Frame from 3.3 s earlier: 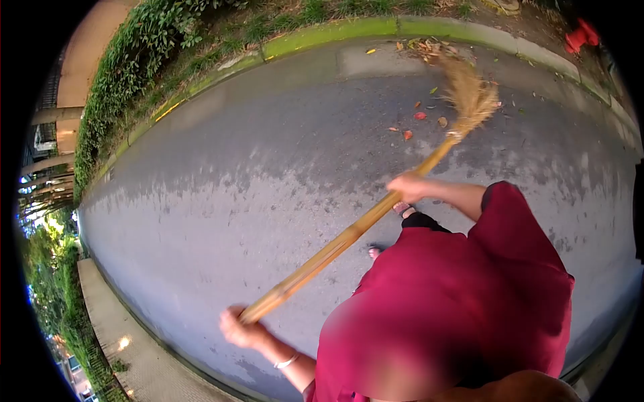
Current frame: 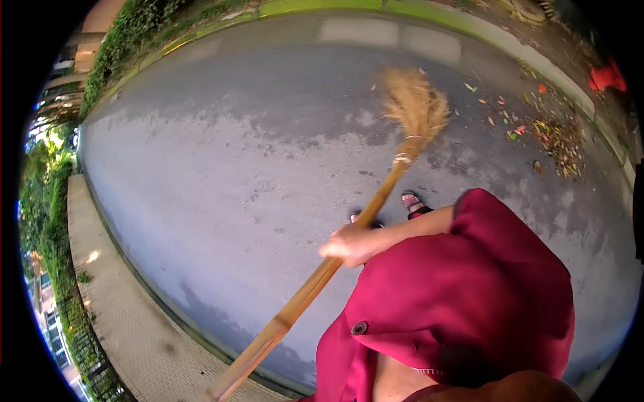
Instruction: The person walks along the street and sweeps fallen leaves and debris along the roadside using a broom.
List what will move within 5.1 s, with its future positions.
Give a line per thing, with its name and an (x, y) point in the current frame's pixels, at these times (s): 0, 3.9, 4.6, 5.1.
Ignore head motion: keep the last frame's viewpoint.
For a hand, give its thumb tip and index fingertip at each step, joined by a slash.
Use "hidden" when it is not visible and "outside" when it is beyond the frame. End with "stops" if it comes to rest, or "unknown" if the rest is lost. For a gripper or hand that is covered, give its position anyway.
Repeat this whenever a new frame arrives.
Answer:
bamboo broom with straw bristles: (357, 229) (617, 172) (620, 214) (618, 241)
right hand: (360, 250)/(354, 247) (601, 172)/(600, 168) unknown

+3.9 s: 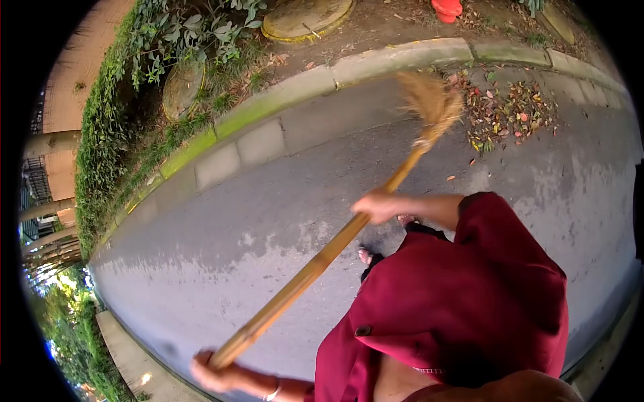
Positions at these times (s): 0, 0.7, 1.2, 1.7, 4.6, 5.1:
bamboo broom with straw bristles: (354, 227) (424, 265) (466, 287) (542, 228) hidden (624, 210)

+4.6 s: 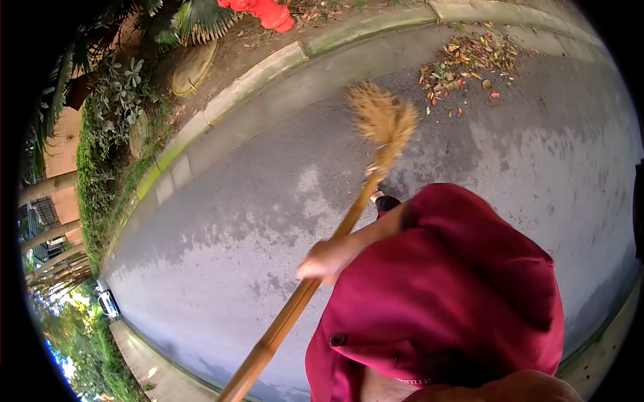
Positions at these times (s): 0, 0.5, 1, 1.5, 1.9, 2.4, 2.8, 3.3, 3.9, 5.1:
bamboo broom with straw bristles: hidden (390, 206) (426, 104) (446, 29) outside outside outside outside outside (492, 32)
pile of fallen leaves: (473, 62) (509, 66) (510, 28) outside outside hidden hidden hidden hidden (511, 60)

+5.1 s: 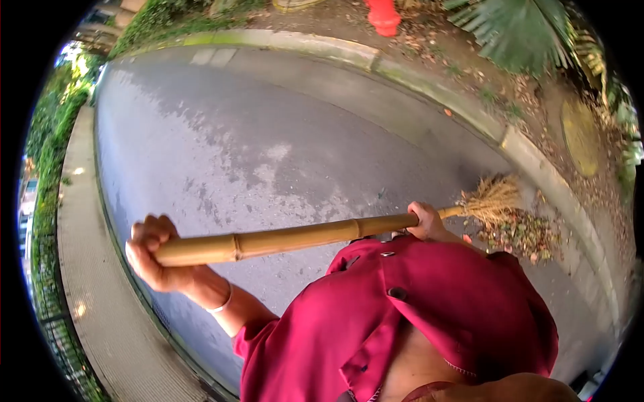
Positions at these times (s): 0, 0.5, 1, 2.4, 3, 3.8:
bamboo broom with straw bristles: (362, 227) (330, 309) (332, 249) outside outside outside
pile of fallen leaves: (518, 233) (518, 233) (518, 233) (518, 233) (518, 233) (549, 337)
left hand: (127, 248)/(154, 253) (179, 373)/(189, 369) (185, 385)/(197, 380) outside outside outside
right hand: (407, 224)/(414, 215) (360, 288)/(355, 286) (341, 230)/(340, 229) (386, 388)/(384, 390) outside (473, 383)/(472, 383)

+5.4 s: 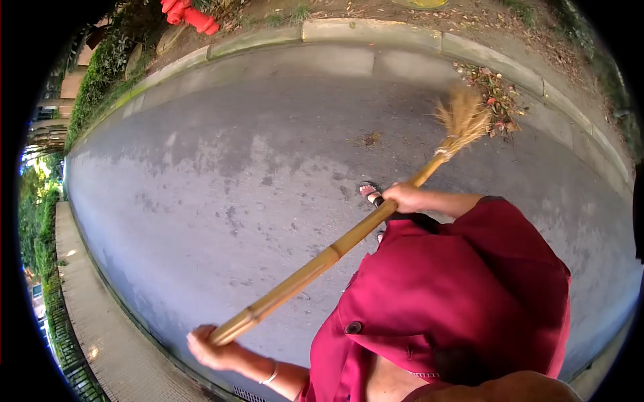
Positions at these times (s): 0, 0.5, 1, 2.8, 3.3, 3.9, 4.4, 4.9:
bamboo broom with straw bristles: (370, 222) (459, 185) (515, 160) hidden (587, 233) (592, 256) (607, 229) (619, 202)
pile of fallen leaves: (495, 98) (518, 103) (547, 113) (597, 178) (620, 192) (622, 204) (596, 169) (596, 169)

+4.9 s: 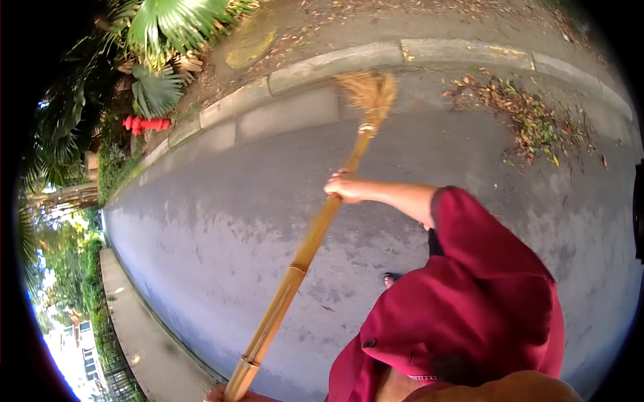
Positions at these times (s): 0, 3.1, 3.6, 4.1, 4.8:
bamboo broom with straw bristles: (320, 225) (601, 317) (619, 290) hidden hidden
right hand: (338, 200)/(338, 198) (585, 319)/(583, 317) (610, 272)/(610, 271) (626, 203)/(627, 202) (625, 293)/(625, 294)

